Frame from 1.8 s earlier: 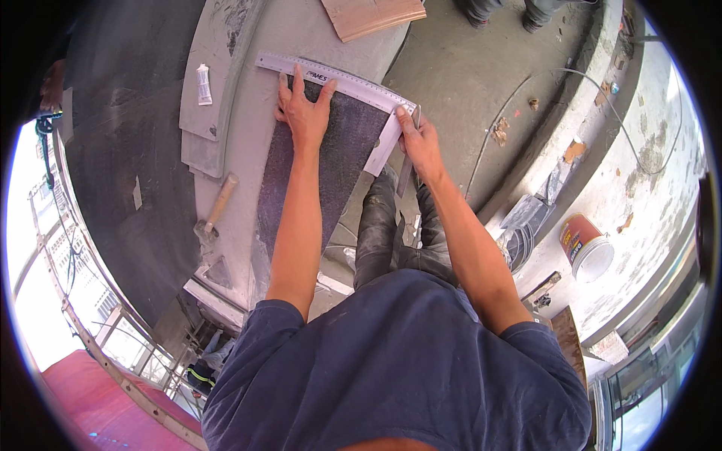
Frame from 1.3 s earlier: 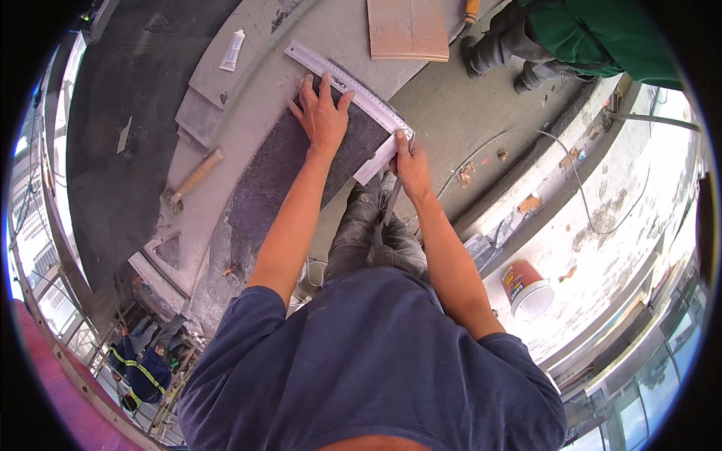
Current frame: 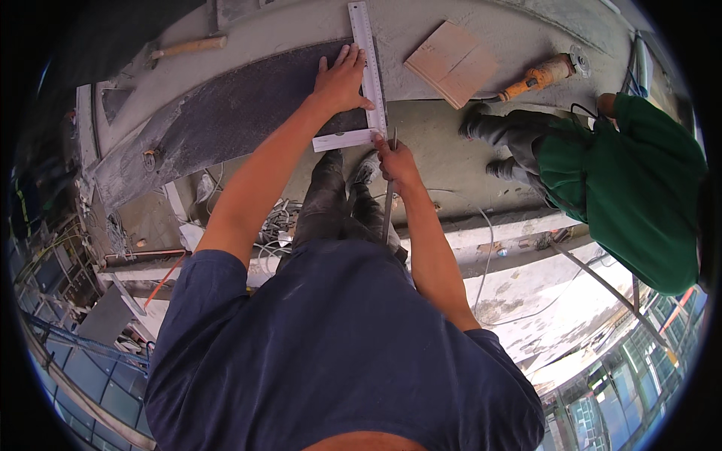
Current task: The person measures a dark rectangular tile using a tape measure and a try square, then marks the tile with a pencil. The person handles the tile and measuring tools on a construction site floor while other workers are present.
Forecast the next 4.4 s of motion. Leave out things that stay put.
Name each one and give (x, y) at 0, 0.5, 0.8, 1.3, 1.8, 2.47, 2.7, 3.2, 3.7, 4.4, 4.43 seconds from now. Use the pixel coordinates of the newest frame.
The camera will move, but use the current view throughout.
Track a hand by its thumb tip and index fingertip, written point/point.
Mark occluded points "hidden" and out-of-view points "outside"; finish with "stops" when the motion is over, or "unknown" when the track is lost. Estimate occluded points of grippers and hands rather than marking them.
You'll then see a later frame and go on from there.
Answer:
flat metal scribing tool: (389, 197) (408, 163) (403, 117) (401, 88) (407, 102) (436, 198) (425, 140) (402, 98) (414, 157) (401, 97) (401, 97)
right hand: (378, 137)/(378, 149) (400, 97)/(396, 106) (383, 61)/(387, 66) (383, 52)/(388, 57) (379, 58)/(385, 63) (396, 151)/(404, 161) (396, 89)/(403, 101) (372, 57)/(380, 69) (388, 127)/(392, 133) (371, 54)/(380, 68) (370, 54)/(379, 69)

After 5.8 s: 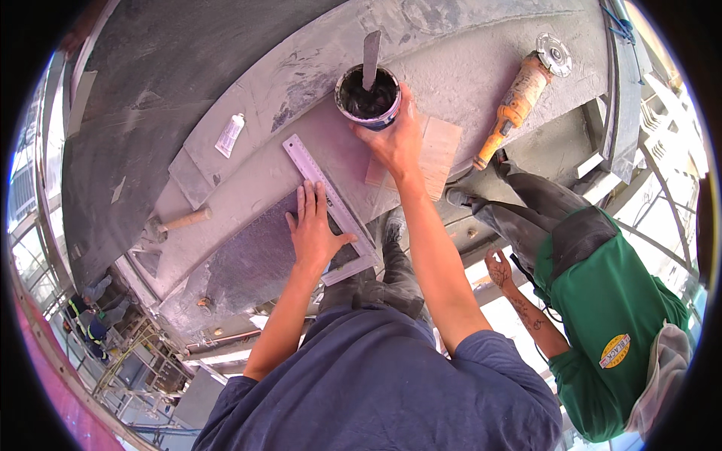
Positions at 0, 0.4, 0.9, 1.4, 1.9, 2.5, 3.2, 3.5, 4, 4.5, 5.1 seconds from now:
silver try square: (337, 206) (347, 225) (341, 215) (337, 214) (338, 215) (341, 236) (140, 294) (145, 275) (139, 284) stops
flat metal scribing tool: (352, 212) (352, 212) (352, 212) (352, 212) (417, 303) (424, 329) (250, 328) (218, 257) (188, 234) (191, 229) (191, 229)
blue adhesive can with spatula: (368, 97) (351, 160) (362, 152) outside outside stops
long dark rectangular tile: (243, 268) (243, 268) (243, 268) (243, 268) (243, 268) (243, 268) (243, 268) (243, 268) (243, 268) (246, 257) (263, 247)
square wooden board: (426, 156) (426, 156) (426, 156) (426, 156) (426, 156) (426, 156) (426, 156) (426, 156) (426, 156) (428, 138) (396, 169)
left hand: (351, 240)/(317, 184) (345, 241)/(319, 192) (348, 240)/(318, 187) (353, 238)/(319, 182) (357, 232)/(322, 176) (385, 286)/(368, 259) (158, 281)/(159, 279) (157, 267)/(158, 268) (155, 272)/(150, 270) (278, 209)/(272, 194) (303, 182)/(285, 181)
right hand: (355, 126)/(400, 82) (323, 194)/(363, 123) (331, 180)/(369, 126) outside (394, 240)/(401, 239) (401, 259)/(400, 259) (243, 296)/(227, 272) (196, 268)/(188, 255) (218, 249)/(205, 238) (445, 165)/(459, 169) (421, 197)/(430, 180)

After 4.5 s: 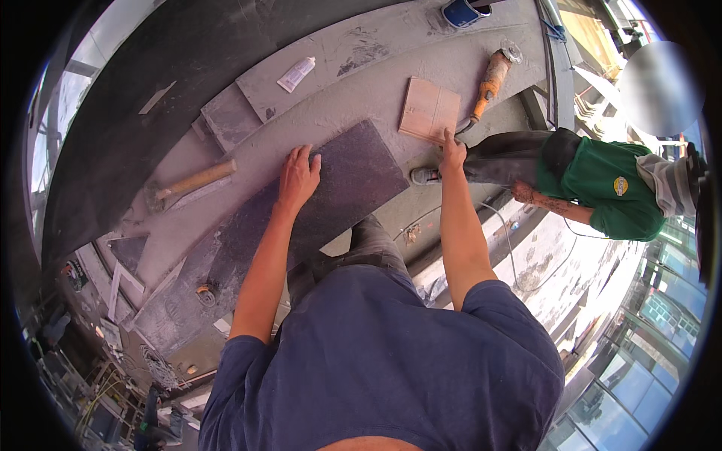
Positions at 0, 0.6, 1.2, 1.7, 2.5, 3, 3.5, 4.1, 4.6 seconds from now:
long dark rectangular tile: (257, 231) (277, 220) (284, 218) (289, 218) (288, 220) (283, 228) (252, 250) (251, 255) (259, 248)
square wooden board: (430, 110) (414, 128) (413, 128) (407, 127) (387, 161) (389, 161) hidden hidden hidden
left hand: (318, 155)/(310, 144) (334, 139)/(310, 145) (348, 130)/(318, 137) (350, 128)/(319, 152) (350, 128)/(321, 146) (313, 152)/(298, 150) (304, 158)/(289, 165) (281, 196)/(266, 192) (222, 312)/(235, 302)
right hand: (446, 128)/(450, 138) (436, 147)/(434, 142) (389, 181)/(383, 182) (431, 141)/(443, 145) (404, 180)/(400, 178) (407, 176)/(395, 182) (406, 169)/(390, 174) (406, 161)/(401, 167) (412, 148)/(409, 160)

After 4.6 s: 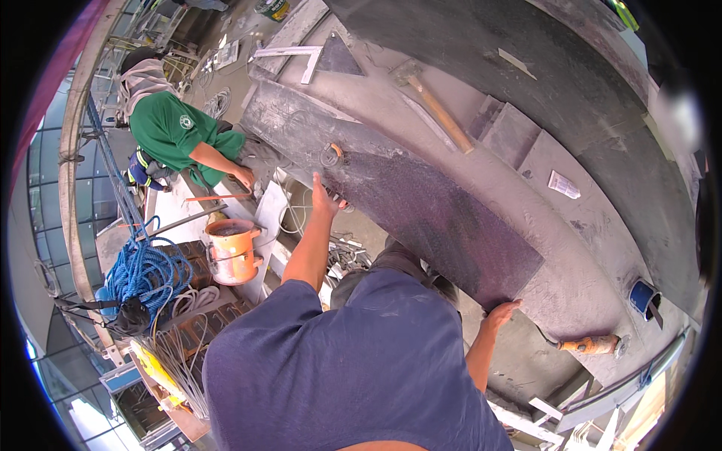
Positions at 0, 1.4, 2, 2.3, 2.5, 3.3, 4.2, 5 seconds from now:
silver try square: (296, 51) (296, 51) (296, 51) (296, 51) (296, 51) (287, 48) (350, 54) (398, 59)
long dark rectangular tile: (389, 192) (355, 169) (331, 152) (329, 149) (325, 145) (309, 133) (328, 138) (336, 154)
left hand: (314, 172)/(325, 180) (294, 160)/(306, 160) outside (279, 8)/(282, 5) (263, 84)/(260, 81) (234, 131)/(235, 130) (264, 121)/(255, 119) (289, 136)/(300, 139)
right hand: (521, 301)/(507, 301) (423, 160)/(426, 152) (380, 126)/(384, 123) (378, 130)/(383, 130) (373, 125)/(380, 128) (312, 76)/(314, 81) (374, 112)/(374, 115) (436, 120)/(435, 120)

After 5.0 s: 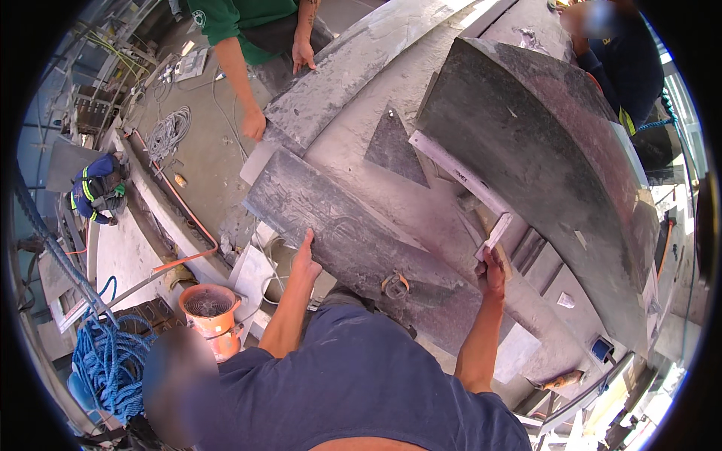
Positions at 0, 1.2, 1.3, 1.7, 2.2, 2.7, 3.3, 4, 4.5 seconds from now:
silver try square: (477, 186) (472, 183) (480, 179) (493, 177) (501, 183) stops
long dark rectangular tile: (378, 265) (393, 264) (394, 263) (401, 270) (416, 280) (447, 301) (506, 356) stops
orange angle grinder: (564, 380) (564, 380) (564, 380) (564, 380) (564, 380) (566, 381) (562, 378) (505, 408) (509, 411)
left hand: (310, 229)/(317, 228) (316, 221)/(321, 219) (315, 223)/(319, 219) (312, 223)/(314, 220) (306, 231)/(304, 237) (371, 260)/(357, 244) (535, 320)/(537, 323) (515, 266)/(515, 245) (515, 269)/(520, 246)
right hand: (487, 248)/(485, 245) (492, 232)/(488, 228) (499, 229)/(496, 223) (506, 216)/(507, 209) (488, 278)/(495, 269) (538, 381)/(544, 388) (546, 382)/(544, 387) (483, 414)/(484, 415) (486, 417)/(487, 418)

